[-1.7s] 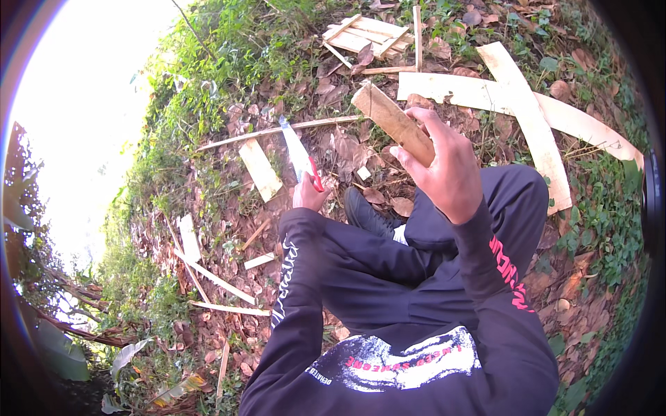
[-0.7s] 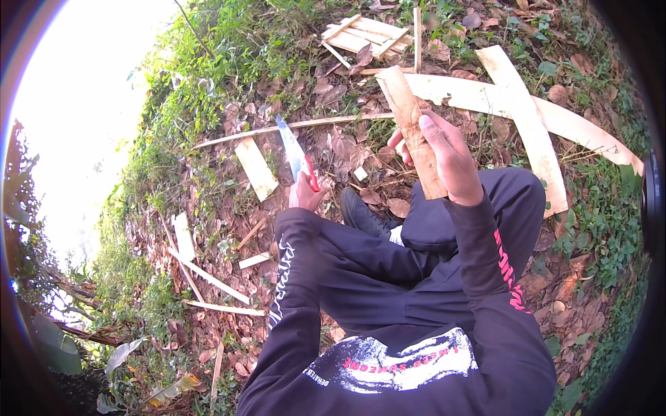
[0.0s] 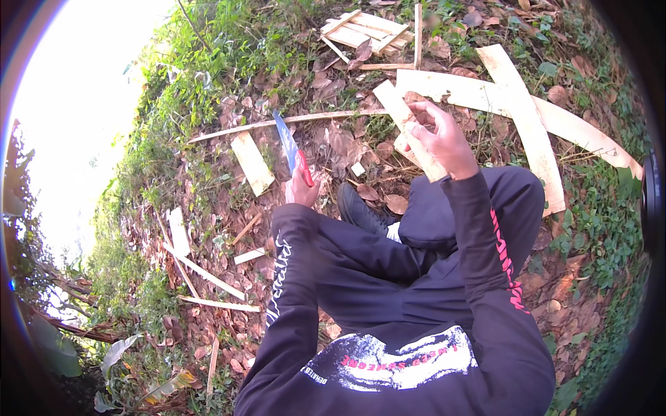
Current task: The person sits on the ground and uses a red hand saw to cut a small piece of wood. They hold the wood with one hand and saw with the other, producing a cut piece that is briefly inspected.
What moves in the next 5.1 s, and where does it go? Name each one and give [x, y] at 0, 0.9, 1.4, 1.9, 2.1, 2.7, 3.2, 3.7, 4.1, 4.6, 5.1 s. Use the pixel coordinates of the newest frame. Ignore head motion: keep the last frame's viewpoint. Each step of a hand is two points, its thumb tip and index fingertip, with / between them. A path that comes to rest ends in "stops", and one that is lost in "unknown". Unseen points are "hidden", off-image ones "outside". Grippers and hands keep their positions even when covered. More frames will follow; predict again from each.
red-handled hand saw: [292, 152] [307, 138] [309, 143] [331, 145] [346, 143] [371, 132] [379, 139] [384, 129] [387, 122] [386, 128] [377, 136]
short wooden slat: [410, 129] [403, 129] [403, 123] [405, 142] [407, 137] [409, 132] [410, 132] [409, 128] [407, 127] [408, 125] [407, 121]
left hand: [319, 178]/[304, 173] [289, 171]/[298, 179] [293, 178]/[301, 185] [319, 181]/[323, 188] [344, 179]/[345, 185] [365, 170]/[364, 175] [369, 168]/[375, 178] [374, 152]/[376, 170] [378, 144]/[377, 162] [377, 147]/[377, 165] [368, 157]/[368, 174]
right hand: [412, 122]/[407, 114] [410, 129]/[408, 121] [405, 139]/[410, 121] [403, 146]/[409, 132] [404, 122]/[415, 117] [405, 116]/[413, 121] [408, 114]/[415, 122] [410, 111]/[415, 124] [409, 109]/[415, 124] [411, 107]/[415, 121] [408, 104]/[414, 119]

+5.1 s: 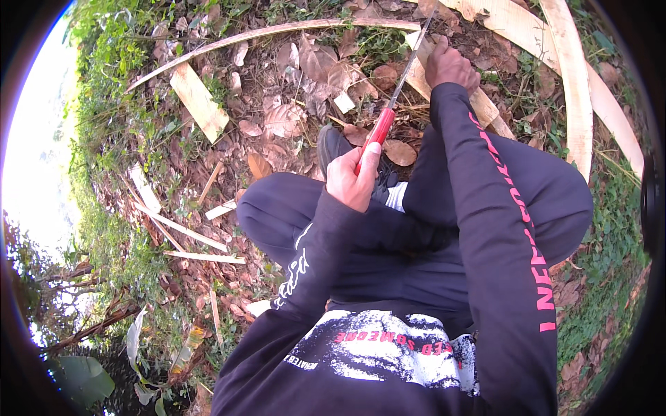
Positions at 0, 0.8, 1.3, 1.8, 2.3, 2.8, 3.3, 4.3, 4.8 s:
red-handled hand saw: [393, 101] [398, 97] [392, 115] [381, 122] [386, 135] [379, 130] [378, 138] [382, 138] [369, 129]
short wooden slat: [434, 62] [428, 75] [426, 69] [429, 66] [431, 72] [425, 72] [433, 70] [427, 66] [437, 68]
left hand: [377, 145]/[374, 168] [384, 140]/[383, 162] [381, 149]/[382, 173] [360, 165]/[357, 193] [371, 183]/[372, 209] [359, 177]/[361, 205] [356, 182]/[354, 209] [359, 183]/[358, 210] [348, 168]/[347, 192]

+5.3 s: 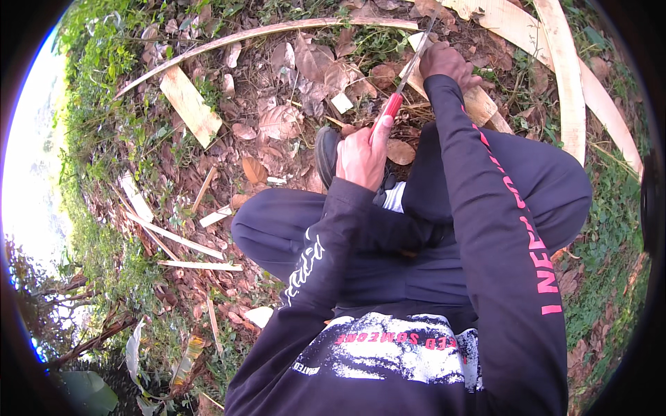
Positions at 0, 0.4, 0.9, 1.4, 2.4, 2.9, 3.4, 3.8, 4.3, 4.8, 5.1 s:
red-handled hand saw: [401, 88] [413, 75] [411, 95] [394, 96] [411, 61] [393, 116] [395, 81] [400, 64] [398, 92] [380, 127] [383, 112]
left hand: [383, 123]/[372, 153] [402, 106]/[387, 136] [401, 123]/[388, 159] [384, 127]/[367, 157] [396, 101]/[381, 134] [393, 151]/[381, 174] [384, 125]/[372, 147] [393, 107]/[381, 132] [392, 132]/[379, 151] [380, 151]/[374, 171] [378, 143]/[372, 167]
right hand: [443, 44]/[441, 59] [449, 38]/[448, 53] [458, 39]/[454, 49] [445, 35]/[445, 50] [437, 40]/[438, 52] [436, 47]/[438, 58] [427, 47]/[433, 58] [429, 51]/[435, 59] [427, 49]/[437, 56] stops

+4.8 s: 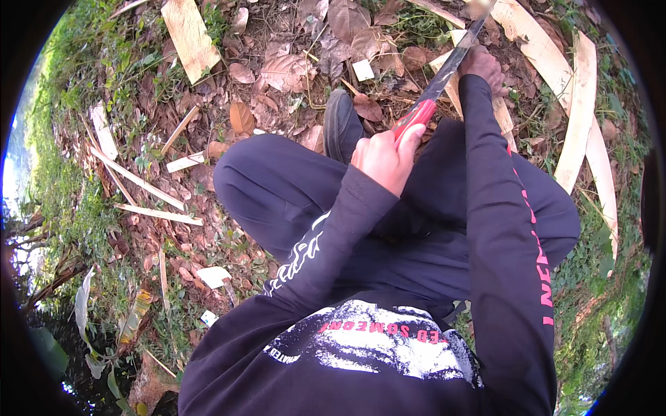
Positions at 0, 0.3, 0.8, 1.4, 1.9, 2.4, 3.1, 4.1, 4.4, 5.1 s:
red-handled hand saw: [433, 94] [441, 81] [451, 50] [433, 84] [460, 25] [426, 82] [447, 54] [452, 63] [453, 67] [451, 73]
short wooden slat: [470, 57] [475, 54] [464, 54] [474, 53] [465, 41] [479, 52] [475, 46] [473, 52] [481, 48] [480, 47]
left hand: [430, 117]/[407, 137] [430, 109]/[406, 132] [443, 87]/[418, 106] [428, 110]/[406, 130] [449, 61]/[425, 79] [411, 116]/[385, 141] [434, 92]/[409, 112] [448, 77]/[422, 102] [447, 86]/[422, 110] [449, 83]/[426, 113]
right hand: [470, 47]/[479, 56] [469, 44]/[479, 55] [462, 44]/[473, 51] [470, 42]/[481, 51] [470, 38]/[474, 50] [477, 46]/[480, 57] [470, 40]/[479, 50] [481, 43]/[476, 55] [493, 43]/[487, 54] [497, 41]/[490, 50]

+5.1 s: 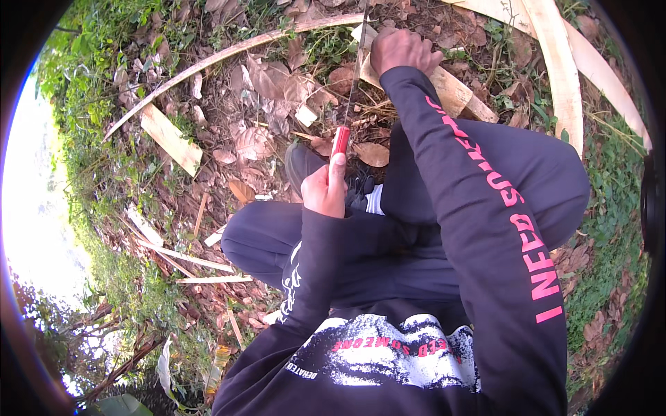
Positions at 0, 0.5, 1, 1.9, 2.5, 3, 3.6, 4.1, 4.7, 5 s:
red-handled hand saw: [347, 116] [346, 69] [350, 87] [315, 84] [319, 96] [328, 89] [340, 110] [323, 125] [321, 155] [319, 148]
short wooden slat: [382, 50] [385, 46] [385, 45] [380, 47] [367, 67] [370, 60] [368, 61] [371, 52] [375, 77] [370, 69]
left hand: [341, 135]/[345, 165] [338, 118]/[343, 150] [340, 132]/[340, 163] [301, 121]/[315, 148] [311, 138]/[323, 158] [324, 133]/[336, 156] [339, 137]/[345, 161] [322, 164]/[324, 187] [319, 198]/[325, 217] [319, 193]/[323, 208]
right hand: [392, 32]/[396, 43] [392, 33]/[397, 43] [395, 27]/[399, 38] [389, 24]/[395, 36] [365, 48]/[382, 45] [370, 36]/[386, 47] [375, 32]/[385, 42] [374, 34]/[384, 51] [377, 67]/[402, 64] [367, 55]/[390, 55]

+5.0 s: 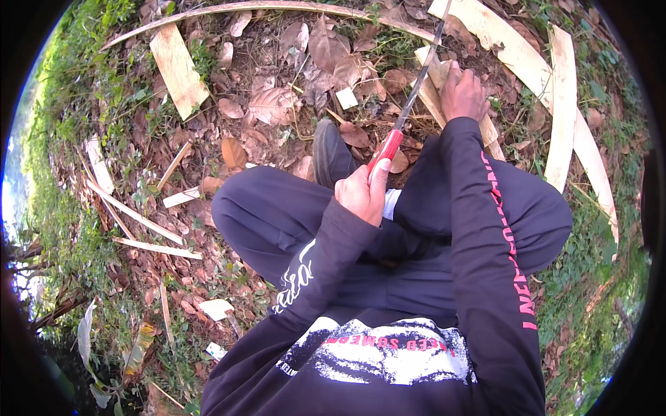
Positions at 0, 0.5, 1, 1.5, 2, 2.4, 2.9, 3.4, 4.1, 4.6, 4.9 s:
red-handled hand saw: [402, 121] [394, 123] [393, 117] [405, 107] [415, 121] [415, 110] [408, 114] [409, 109] [418, 115] [422, 128] [417, 138]
short wooden slat: [443, 80] [435, 78] [433, 71] [439, 69] [441, 76] [446, 66] [447, 76] [450, 72] [451, 76] stops
left hand: [385, 164]/[374, 184] [378, 167]/[374, 191] [380, 160]/[375, 177] [389, 150]/[382, 179] [401, 171]/[395, 193] [401, 150]/[397, 175] [386, 158]/[386, 187] [389, 152]/[389, 178] [405, 157]/[401, 180] [416, 170]/[404, 190] [403, 176]/[391, 199]
right hand: [452, 67]/[461, 77] [449, 72]/[460, 71] [454, 59]/[460, 70] [455, 54]/[460, 66] [461, 68]/[465, 75] [448, 47]/[461, 65] [435, 70]/[451, 58] [443, 80]/[463, 57] [440, 101]/[451, 58] [442, 102]/[456, 60] [445, 104]/[459, 61]

